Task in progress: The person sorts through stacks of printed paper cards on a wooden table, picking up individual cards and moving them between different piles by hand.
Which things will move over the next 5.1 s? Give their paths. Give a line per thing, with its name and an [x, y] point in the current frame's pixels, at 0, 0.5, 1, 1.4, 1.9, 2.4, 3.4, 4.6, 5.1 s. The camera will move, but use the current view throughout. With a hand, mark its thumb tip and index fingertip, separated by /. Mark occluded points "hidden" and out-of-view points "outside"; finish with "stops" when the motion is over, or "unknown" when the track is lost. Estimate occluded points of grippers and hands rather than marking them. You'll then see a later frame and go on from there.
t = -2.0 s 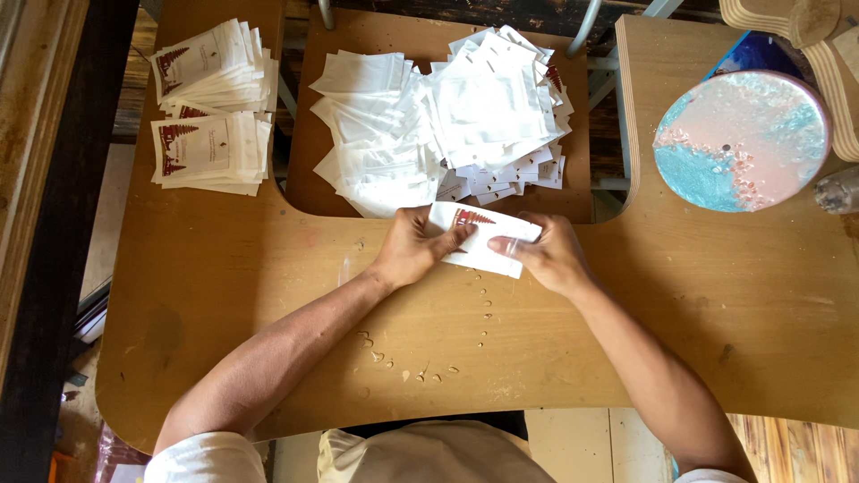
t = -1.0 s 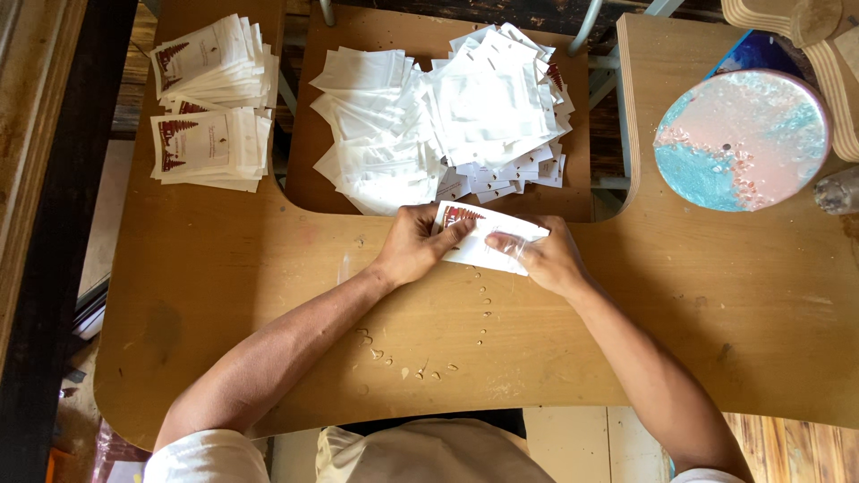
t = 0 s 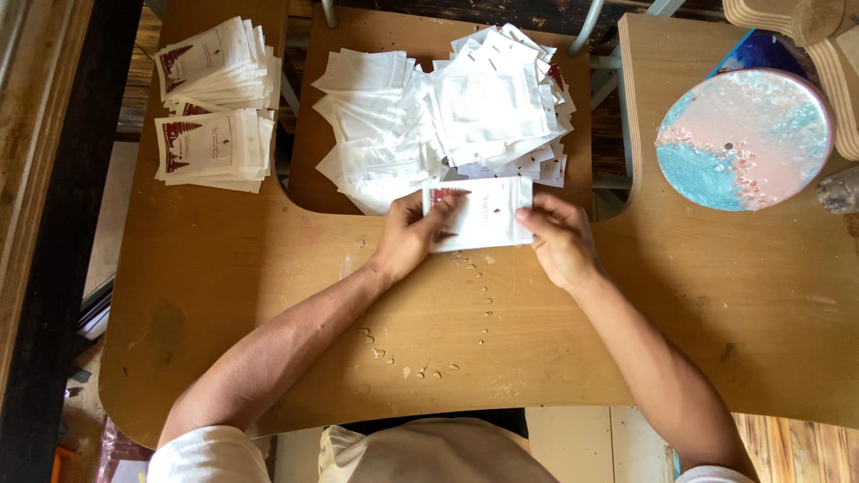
white plastic pouch with printed card inside: [478, 213] [480, 272] [474, 269] [474, 268] [471, 262] [464, 248] [214, 134] [218, 146] [218, 146]
white plastic zip pouch: hidden hidden hidden hidden hidden hidden [479, 91] [495, 75] [447, 211]
left hand: [458, 193]/[460, 215] [480, 242]/[470, 242] [481, 231]/[469, 246] [474, 231]/[476, 236] [478, 240]/[467, 237] [485, 281]/[466, 195] [205, 165]/[261, 81] [526, 116]/[527, 29] [452, 252]/[478, 179]
right hand: [519, 212]/[515, 207] [487, 243]/[491, 245] [489, 240]/[505, 252] [494, 244]/[497, 251] [487, 237]/[502, 247] [473, 249]/[477, 264] [450, 262]/[443, 266] [460, 258]/[451, 262] [506, 195]/[508, 192]

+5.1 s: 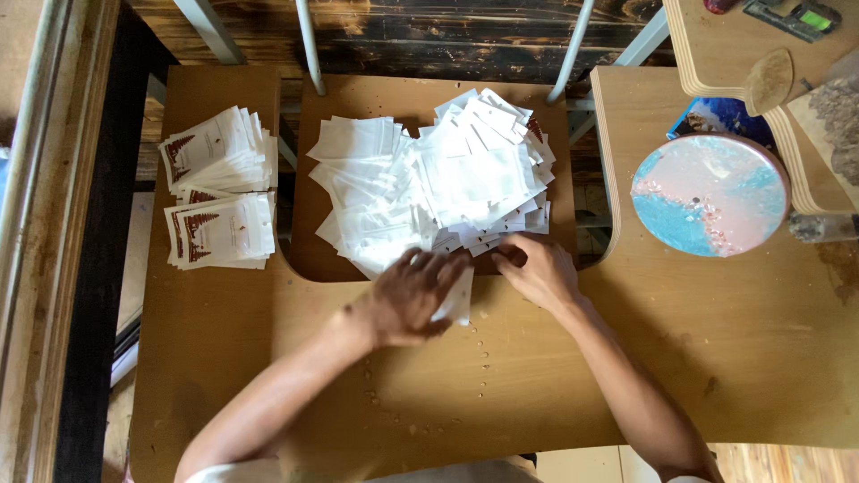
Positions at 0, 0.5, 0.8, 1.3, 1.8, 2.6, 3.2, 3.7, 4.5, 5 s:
white plastic zip pouch: [440, 288] [438, 300] [439, 299] [438, 298] [429, 290] [431, 294] [428, 292] [430, 292] [434, 305] [434, 312]
white card with red temple print: hidden [481, 241] [484, 259] [517, 262] [487, 282] [498, 265] [484, 272] [482, 283] [485, 298] [488, 297]
left hand: [448, 322]/[467, 255] [459, 336]/[465, 277] [459, 339]/[466, 280] [466, 338]/[460, 273] [463, 323]/[443, 254] [469, 326]/[446, 258] [465, 319]/[440, 253] [468, 324]/[446, 253] [470, 342]/[456, 271] [470, 346]/[455, 274]
right hand: [495, 258]/[497, 253] [497, 261]/[490, 247] [518, 256]/[517, 250] [538, 254]/[547, 251] [509, 272]/[505, 258] [525, 257]/[525, 242] [511, 269]/[513, 255] [494, 286]/[489, 280] [493, 295]/[489, 296] [496, 293]/[494, 291]

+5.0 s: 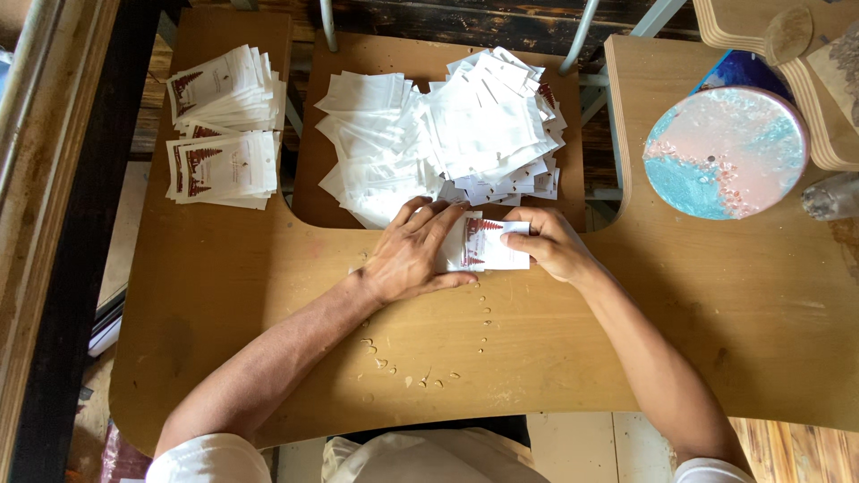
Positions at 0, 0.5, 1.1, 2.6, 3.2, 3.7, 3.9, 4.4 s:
white plastic zip pouch: [440, 240] [441, 242] [453, 249] [473, 231] [469, 238] [472, 241] stops
white card with red temple print: [495, 244] [493, 245] [484, 252] [494, 235] [485, 242] [484, 244] [485, 243] [477, 242]
left hand: [475, 283]/[463, 205] [473, 284]/[466, 211] [479, 290]/[474, 218] [469, 256]/[463, 217] [424, 194]/[422, 226] [457, 225]/[435, 242] [456, 226]/[435, 244] [461, 226]/[440, 247]
right hand: [504, 239]/[501, 238] [500, 240]/[496, 239] [490, 250]/[487, 248] [490, 235]/[504, 240] [482, 248]/[497, 255] [490, 252]/[507, 266] [493, 250]/[505, 266] [500, 252]/[514, 271]

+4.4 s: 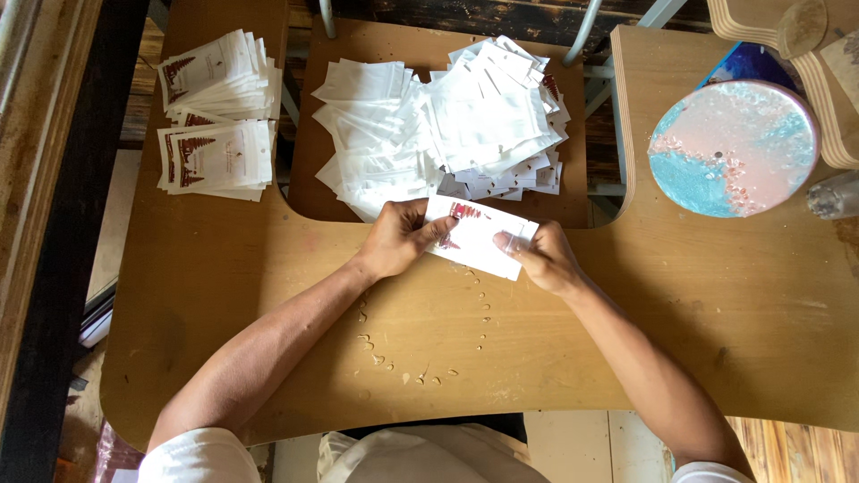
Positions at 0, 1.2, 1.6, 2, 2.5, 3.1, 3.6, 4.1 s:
white plastic zip pouch: [479, 237] [476, 226] [488, 252] [468, 271] [470, 266] [305, 165] [192, 42] [208, 64]
white card with red temple print: [478, 236] [469, 225] [483, 261] [465, 280] [468, 274] [302, 171] [187, 45] hidden
left hand: [463, 220]/[440, 242] [458, 210]/[451, 223] [432, 208]/[457, 230] [464, 246]/[455, 248] [458, 232]/[456, 237] [286, 148]/[320, 121] outside [223, 21]/[245, 17]
right hand: [501, 247]/[516, 267] [505, 227]/[511, 248] [499, 232]/[505, 244] [475, 249]/[487, 258] [483, 242]/[498, 250] [478, 256]/[474, 256] [484, 235]/[482, 247] [487, 236]/[484, 245]

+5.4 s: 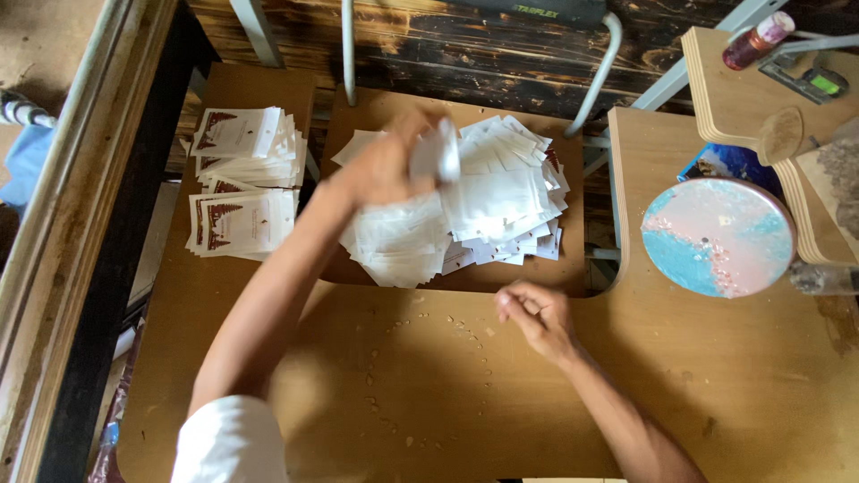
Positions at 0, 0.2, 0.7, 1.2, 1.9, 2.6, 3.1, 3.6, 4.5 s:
white plastic zip pouch: [432, 152] [471, 313] [462, 354] [462, 355] [461, 344] [449, 301] [449, 297] [450, 301] [453, 304]
white card with red temple print: hidden hidden [530, 254] [542, 257] [554, 273] [521, 307] [507, 305] [506, 320] [491, 318]
left hand: [440, 190]/[440, 136] [477, 348]/[479, 313] [479, 401]/[485, 361] [476, 402]/[495, 357] [486, 393]/[485, 349] [478, 330]/[471, 297] [479, 327]/[473, 286] [482, 343]/[479, 300] [480, 344]/[482, 302]
right hand: [505, 297]/[497, 309] [548, 256]/[547, 249] [529, 271]/[521, 262] [537, 265]/[532, 258] [569, 257]/[576, 257] [545, 302]/[552, 302] [521, 301]/[534, 280] [504, 322]/[494, 309] [499, 321]/[501, 318]

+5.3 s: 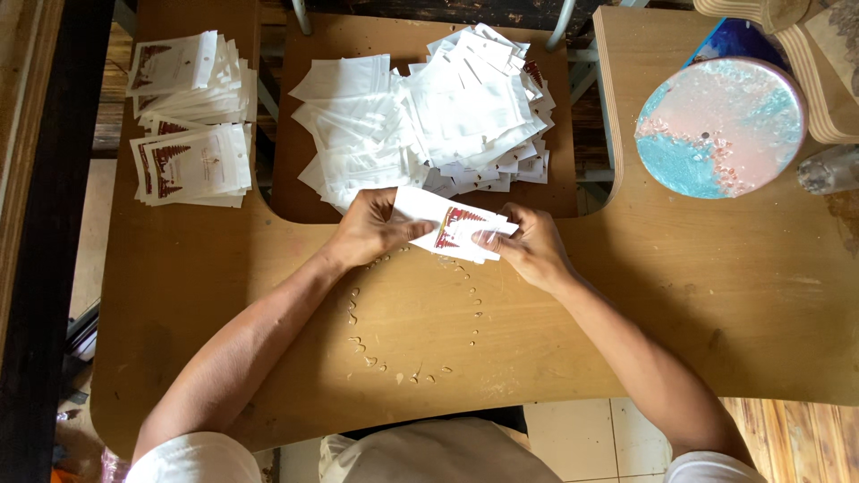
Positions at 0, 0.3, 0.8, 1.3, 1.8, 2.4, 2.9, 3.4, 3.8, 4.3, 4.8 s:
white plastic zip pouch: [446, 224] [449, 229] [452, 239] [449, 231] [456, 243] [457, 238] [467, 233] [443, 268] [442, 256] [424, 253] [395, 265]
white card with red temple print: [475, 232] [474, 233] [467, 240] [455, 232] [452, 242] [451, 236] [462, 242] [439, 276] [438, 265] [418, 266] [385, 268]
left hand: [434, 235]/[434, 221] [438, 242]/[438, 231] [445, 246]/[441, 237] [430, 240]/[419, 244] [454, 243]/[431, 253] [452, 229]/[438, 249] [427, 213]/[442, 227] [451, 239]/[438, 247] [448, 225]/[442, 234] [447, 248]/[429, 184] [442, 278]/[435, 197]
right hand: [468, 236]/[492, 242] [467, 240]/[495, 245] [470, 255]/[484, 247] [479, 249]/[474, 240] [468, 245]/[476, 246] [469, 236]/[483, 247] [498, 215]/[493, 218] [455, 241]/[466, 245] [469, 235]/[484, 244] [464, 246]/[470, 262] [445, 264]/[460, 293]

